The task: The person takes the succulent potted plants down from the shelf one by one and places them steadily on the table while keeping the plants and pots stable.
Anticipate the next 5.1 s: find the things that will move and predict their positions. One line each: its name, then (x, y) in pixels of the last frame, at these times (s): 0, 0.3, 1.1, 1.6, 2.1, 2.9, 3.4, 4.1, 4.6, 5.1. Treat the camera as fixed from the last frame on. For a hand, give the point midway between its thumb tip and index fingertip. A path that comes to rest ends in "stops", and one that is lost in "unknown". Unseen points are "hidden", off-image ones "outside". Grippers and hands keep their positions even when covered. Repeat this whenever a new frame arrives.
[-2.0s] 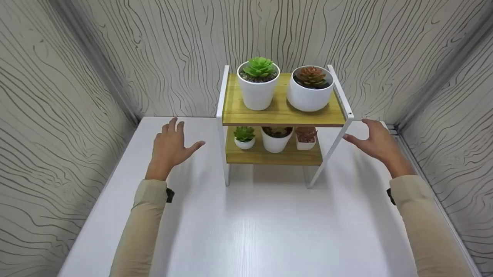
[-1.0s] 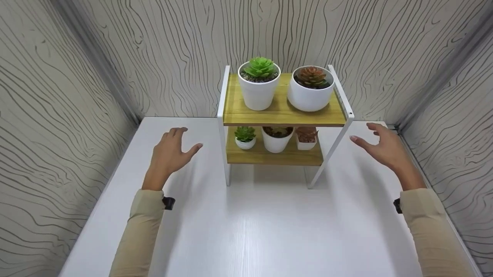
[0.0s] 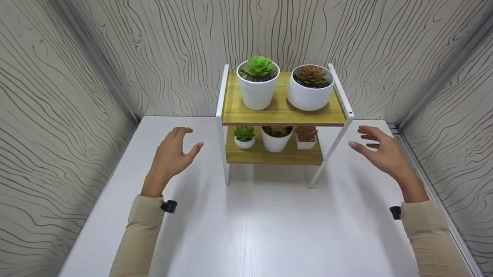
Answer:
left hand: (203, 144) (205, 145) (209, 141) (209, 133) (209, 128) (229, 118) (239, 109) (242, 86) (246, 78) (251, 77)
right hand: (360, 143) (358, 144) (350, 151) (347, 152) (344, 153) (344, 152) (342, 152) stops

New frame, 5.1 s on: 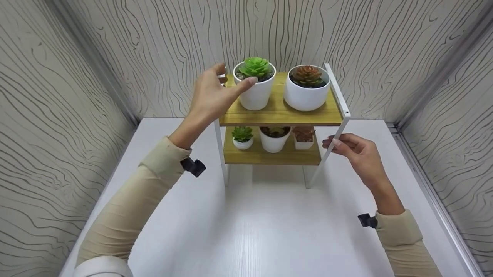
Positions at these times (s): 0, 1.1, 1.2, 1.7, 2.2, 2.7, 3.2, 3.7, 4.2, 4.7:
left hand: (247, 78) (259, 89) (259, 90) (262, 90) (264, 89) (266, 86) (265, 87) (266, 87) (263, 87) (262, 85)

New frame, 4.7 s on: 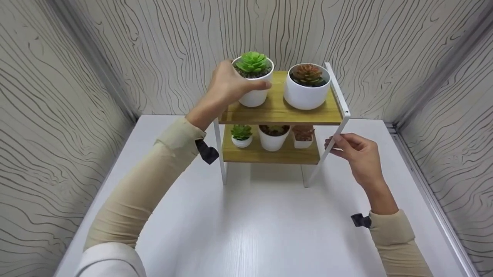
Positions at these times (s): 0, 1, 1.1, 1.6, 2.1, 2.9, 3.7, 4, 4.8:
green succulent in tall white tapered pot: (253, 78) (255, 81) (255, 82) (254, 84) (251, 90) (256, 98) (259, 108) (260, 113) (259, 125)
left hand: (262, 83) (268, 86) (267, 87) (265, 90) (263, 94) (267, 102) (269, 113) (270, 117) (269, 131)

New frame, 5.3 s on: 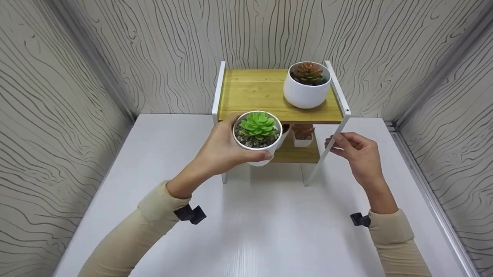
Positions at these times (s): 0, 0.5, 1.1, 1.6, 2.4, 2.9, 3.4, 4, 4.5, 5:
green succulent in tall white tapered pot: (258, 136) (255, 141) (247, 148) (242, 153) (235, 161) (229, 163) (223, 165) (215, 167) (209, 168) (205, 169)
left hand: (270, 142) (266, 148) (259, 155) (252, 159) (245, 168) (239, 170) (233, 171) (225, 174) (220, 175) (215, 176)

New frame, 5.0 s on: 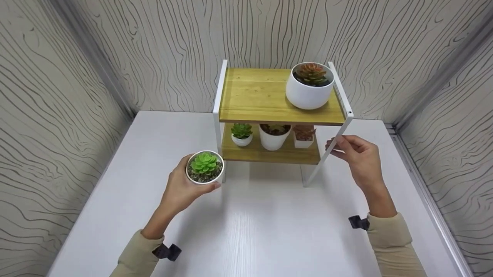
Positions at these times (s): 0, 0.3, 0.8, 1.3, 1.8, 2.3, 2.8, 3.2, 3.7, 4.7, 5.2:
green succulent in tall white tapered pot: (205, 168) (204, 169) (203, 168) (200, 167) (197, 166) (197, 163) (198, 160) (198, 157) (197, 153) stops
left hand: (215, 176) (213, 175) (211, 174) (208, 172) (205, 171) (206, 168) (205, 165) (205, 162) (204, 158) stops

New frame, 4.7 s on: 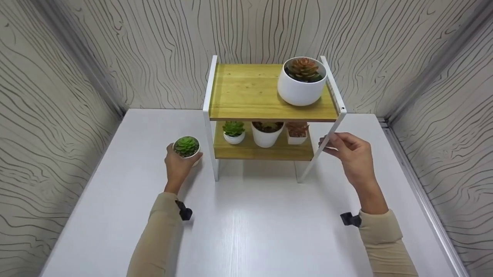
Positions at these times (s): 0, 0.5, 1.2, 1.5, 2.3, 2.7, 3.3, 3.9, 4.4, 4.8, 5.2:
left hand: (195, 154) (196, 153) (196, 154) (196, 154) (194, 153) (190, 155) (190, 158) (192, 161) (201, 159) (204, 156) (213, 155)
right hand: (334, 144) (334, 145) (334, 145) (334, 145) (334, 145) (334, 145) (334, 145) (334, 145) (339, 145) (347, 144) (351, 141)

